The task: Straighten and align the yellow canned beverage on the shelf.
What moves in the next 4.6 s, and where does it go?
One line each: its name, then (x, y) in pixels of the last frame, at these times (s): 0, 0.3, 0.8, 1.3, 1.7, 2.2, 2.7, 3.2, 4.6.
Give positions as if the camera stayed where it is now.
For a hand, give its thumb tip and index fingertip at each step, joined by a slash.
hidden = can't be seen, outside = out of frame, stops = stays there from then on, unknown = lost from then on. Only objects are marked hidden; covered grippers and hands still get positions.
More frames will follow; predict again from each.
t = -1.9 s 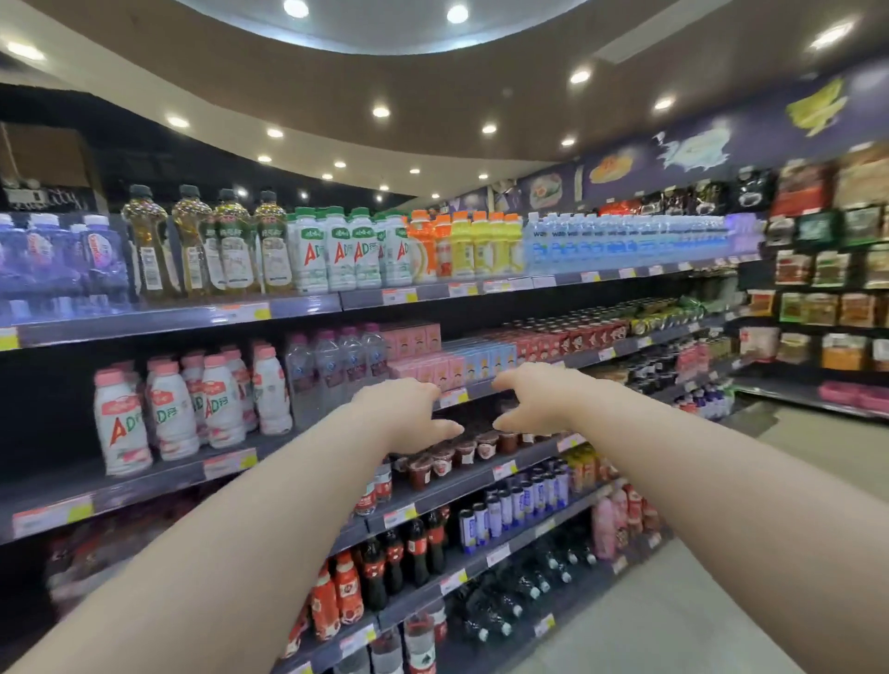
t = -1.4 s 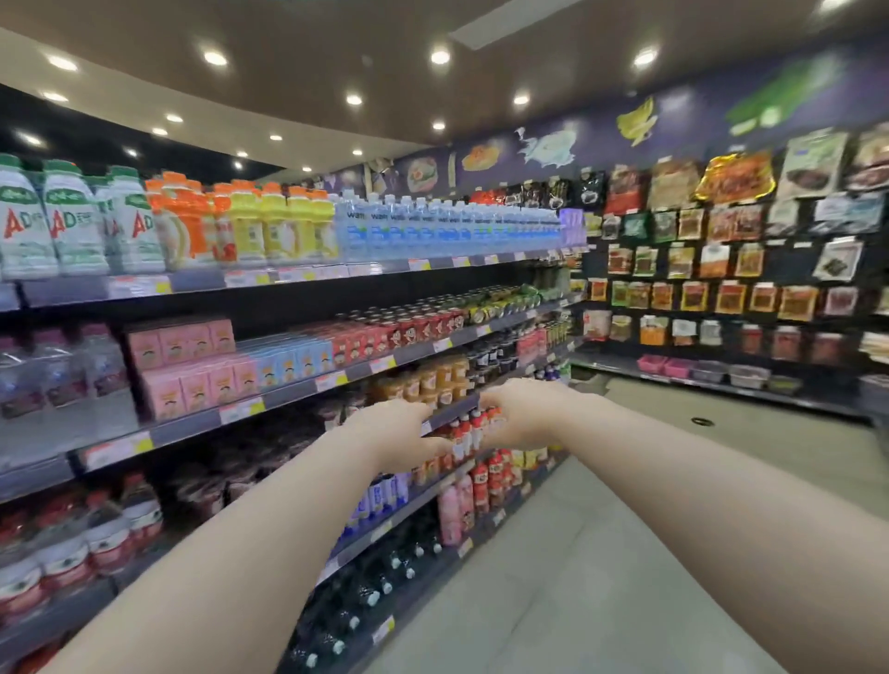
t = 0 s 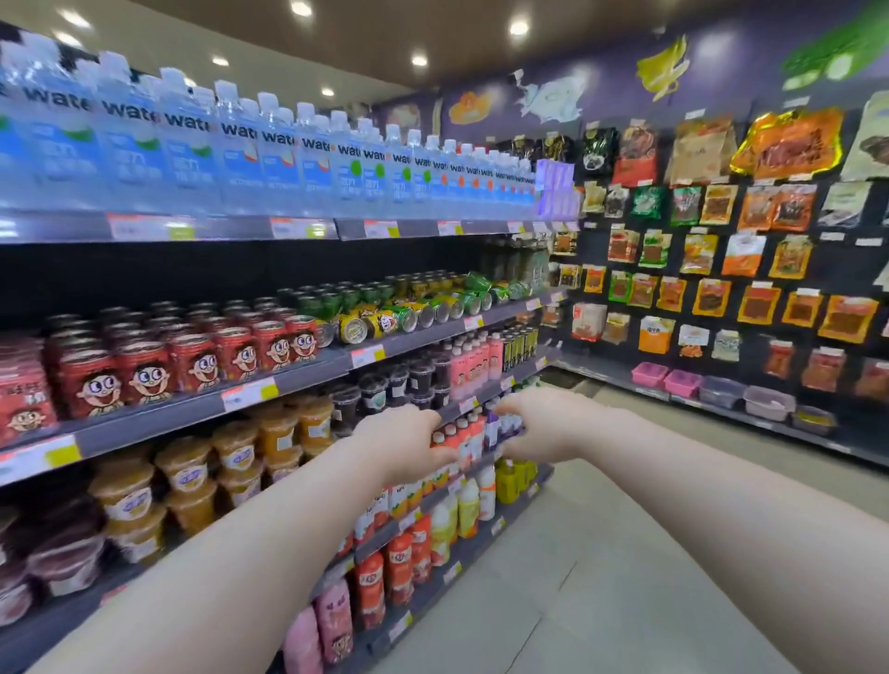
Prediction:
left hand: (462, 447)/(437, 418) (446, 408)/(424, 390) (407, 344)/(392, 334) (338, 321)/(325, 306) (328, 325)/(323, 317) (330, 317)/(326, 312) (348, 318)/(323, 305) (355, 318)/(340, 299) (380, 318)/(357, 295)
right hand: (496, 442)/(489, 404) (473, 403)/(462, 378) (429, 338)/(420, 324) (363, 321)/(349, 310) (354, 325)/(336, 314) (352, 309)/(340, 310) (336, 302)/(331, 307) (379, 334)/(352, 316) (361, 310)/(349, 297)

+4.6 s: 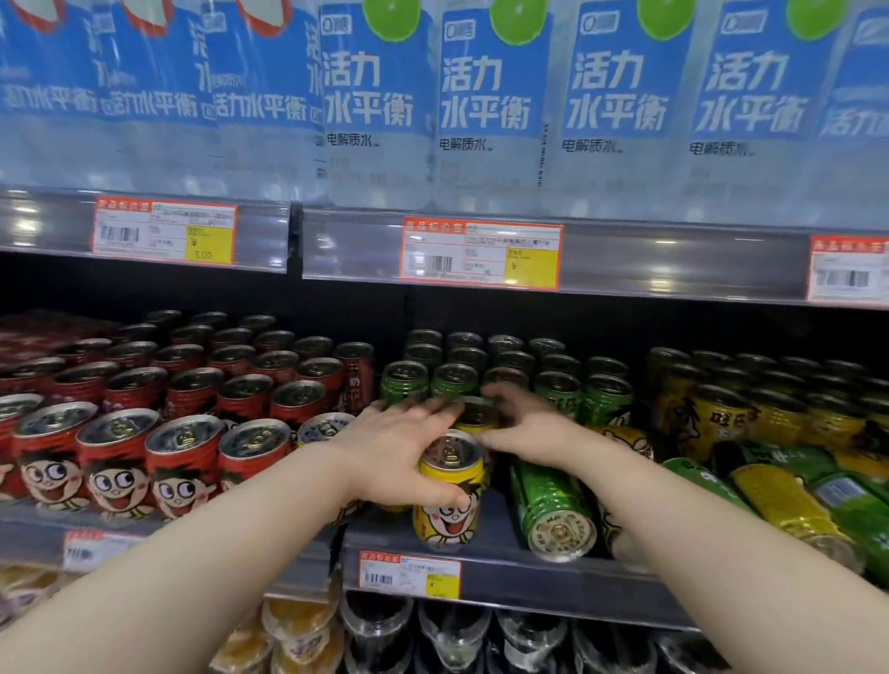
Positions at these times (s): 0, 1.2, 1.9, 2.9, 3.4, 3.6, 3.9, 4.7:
green cartoon can: (553, 507) (516, 495) (514, 493) (516, 477) stops
yellow cartoon can: hidden (637, 527) (579, 490) (593, 494) (595, 495) (597, 495) (599, 517) (605, 481)
yellow cartoon can: (622, 445) (622, 445) hidden hidden (622, 449) (610, 446) (603, 437) (594, 428)
green cartoon can: (706, 486) (706, 486) (706, 486) (706, 486) (706, 486) (706, 486) (714, 520) (728, 516)
yellow cartoon can: (795, 514) (795, 514) (795, 514) (795, 514) (795, 514) (795, 514) (792, 519) (787, 533)
left hand: (468, 497)/(466, 400) (544, 509)/(540, 417) (545, 507)/(543, 414) (599, 494)/(577, 421) (604, 495)/(580, 419) (612, 495)/(579, 415) (670, 501)/(625, 411) (730, 504)/(713, 434)
right hand: (465, 438)/(476, 390) (565, 485)/(614, 445) (575, 499)/(599, 443) (577, 481)/(553, 423) (601, 454)/(601, 403) (624, 440)/(615, 404) (650, 501)/(658, 443) (777, 559)/(724, 469)

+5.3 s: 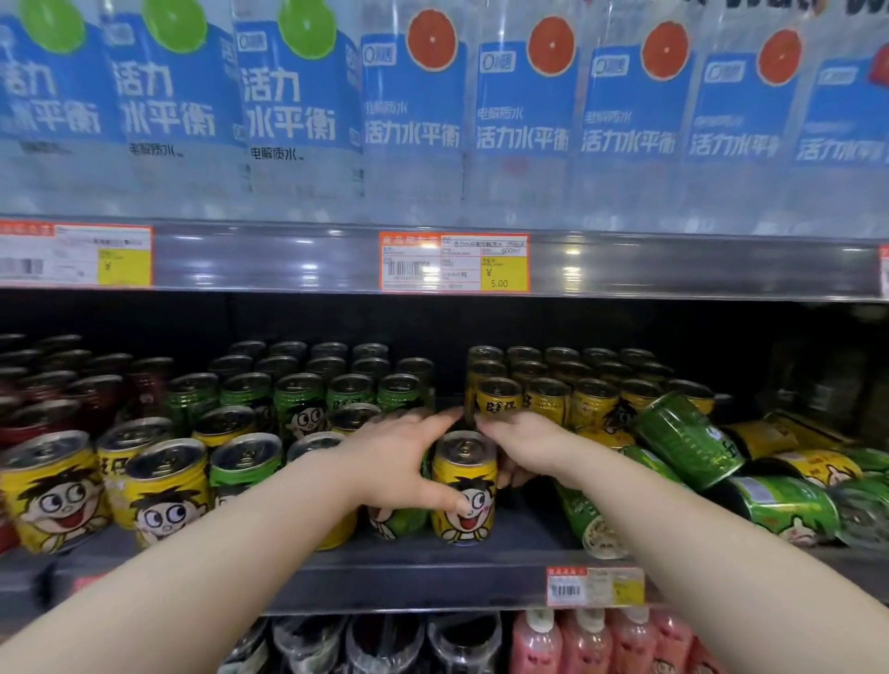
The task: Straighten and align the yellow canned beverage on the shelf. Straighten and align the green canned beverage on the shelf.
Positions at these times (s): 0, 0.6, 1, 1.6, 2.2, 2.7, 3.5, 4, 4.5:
yellow cartoon can: (464, 486) (471, 489) (469, 488) (466, 507) (462, 502) (497, 473) stops
green cartoon can: (518, 443) (506, 445) (500, 446) (501, 445) hidden hidden hidden (495, 421) (495, 421)
green cartoon can: (594, 517) (594, 517) (594, 517) (559, 489) (529, 491) (533, 495) (531, 502) (532, 515) (532, 515)
green cartoon can: (688, 441) (688, 441) (688, 441) (688, 441) (688, 441) (676, 434) (594, 482) (600, 494) (599, 493)
green cartoon can: (660, 494) (660, 494) (660, 494) (660, 494) (660, 494) (660, 494) (660, 494) (679, 506) (705, 493)
left hand: (472, 504)/(467, 403) (480, 493)/(478, 416) (482, 493)/(478, 414) (522, 489)/(514, 413) (532, 498)/(514, 413) (589, 497)/(560, 412) (579, 497)/(552, 404) (634, 494)/(603, 418) (627, 491)/(599, 420)
right hand: (473, 416)/(475, 437) (498, 479)/(491, 412) (484, 438)/(489, 409) (540, 540)/(550, 440) (502, 441)/(529, 420) (662, 449)/(704, 405) (580, 491)/(555, 402) (667, 519)/(616, 456) (645, 476)/(596, 419)

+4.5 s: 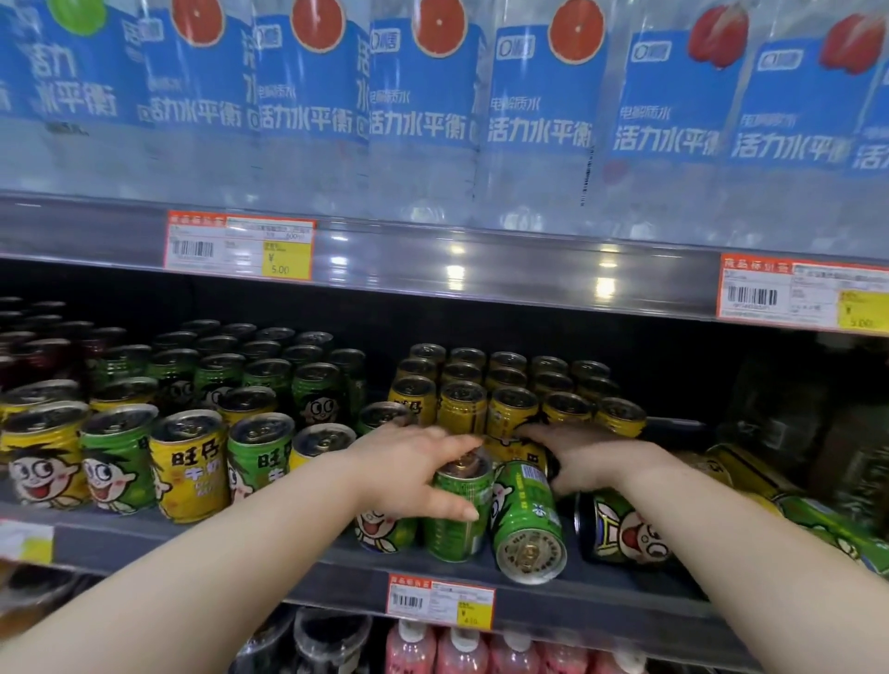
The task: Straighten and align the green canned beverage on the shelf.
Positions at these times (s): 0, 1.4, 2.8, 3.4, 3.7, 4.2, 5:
yellow cartoon can: (517, 453) (482, 432) stops
green cartoon can: (628, 528) (628, 528) (626, 528) (620, 525) (605, 526) stops
left hand: (480, 508)/(485, 430) (490, 508)/(473, 420) (560, 528)/(550, 434) (558, 532)/(549, 435) (586, 530)/(564, 428) (607, 526)/(572, 421) (612, 529)/(586, 433)
right hand: (540, 497)/(509, 430) (493, 417)/(476, 397) (638, 567)/(594, 462) (595, 536)/(597, 440) (611, 447)/(599, 431) (570, 472)/(558, 445) (688, 479)/(672, 451)

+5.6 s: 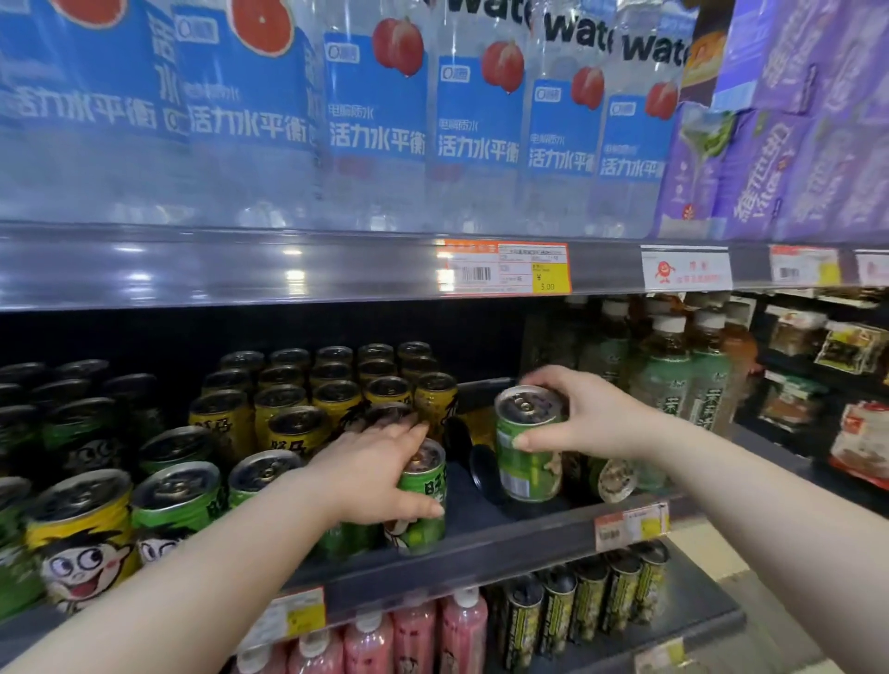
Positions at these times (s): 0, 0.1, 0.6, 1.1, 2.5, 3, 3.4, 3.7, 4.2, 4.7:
green cartoon can: (415, 496) (415, 497) (420, 495) (428, 511) stops
green cartoon can: (529, 443) (501, 428) (452, 445) (458, 449) (450, 448) stops
yellow cartoon can: (524, 459) (524, 459) (524, 459) (534, 461) (524, 471) (523, 473) (519, 474) (516, 475) stops
green cartoon can: (606, 472) (606, 472) (606, 472) (606, 472) (606, 472) (606, 472) (592, 462) (572, 458) (560, 469) (560, 469)
left hand: (447, 506)/(433, 413) (444, 504)/(430, 412) (447, 506)/(423, 385) (502, 483)/(468, 406) stops
right hand: (510, 442)/(509, 384) (483, 420)/(491, 369) (440, 444)/(433, 403) (545, 490)/(501, 425) (503, 440)/(478, 386) (511, 390)/(503, 374) (565, 501)/(549, 410) (564, 453)/(555, 411) (526, 378)/(526, 380) (495, 417)/(488, 399)

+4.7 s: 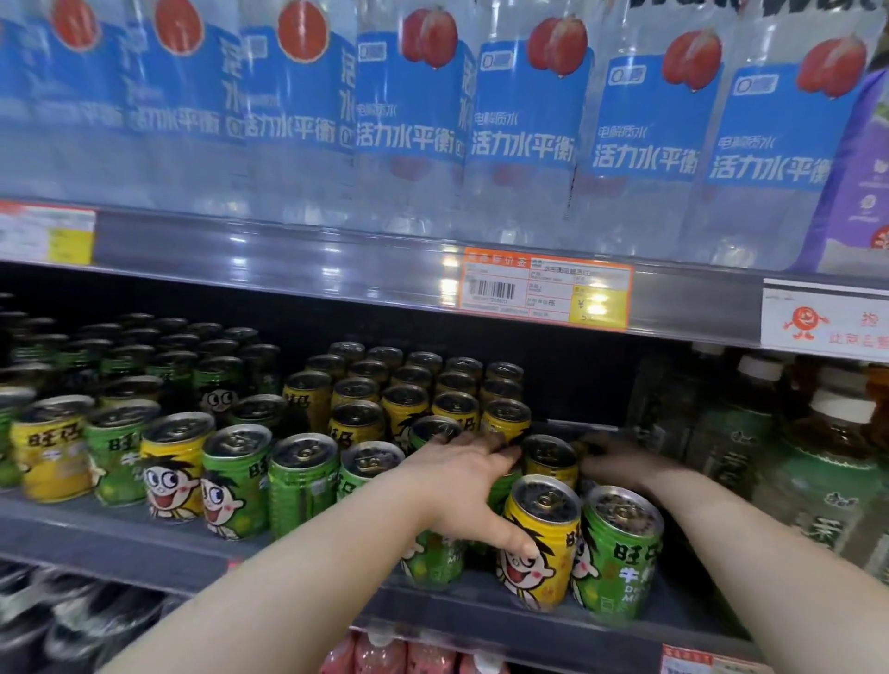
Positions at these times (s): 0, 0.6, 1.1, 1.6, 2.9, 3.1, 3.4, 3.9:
yellow cartoon can: (56, 447) (56, 447) (56, 447) (56, 447) (43, 451) (51, 450) (26, 383) (287, 404)
yellow cartoon can: (178, 466) (178, 466) (178, 466) (178, 466) (176, 467) (176, 469) (160, 402) (520, 386)
yellow cartoon can: (608, 467) (595, 453) (577, 438) (579, 435) (579, 435) (579, 435) (579, 435) hidden
left hand: (535, 544)/(523, 441) (537, 546)/(525, 441) (550, 546)/(517, 450) (525, 422)/(489, 458) (75, 460)/(67, 380) (96, 442)/(77, 374) (71, 379)/(13, 316) (323, 393)/(286, 303)
right hand: (567, 467)/(569, 444) (572, 451)/(587, 413) (568, 445)/(582, 422) (473, 568)/(459, 491) (125, 483)/(204, 409) (125, 472)/(199, 409) (121, 395)/(197, 327) (481, 408)/(527, 335)

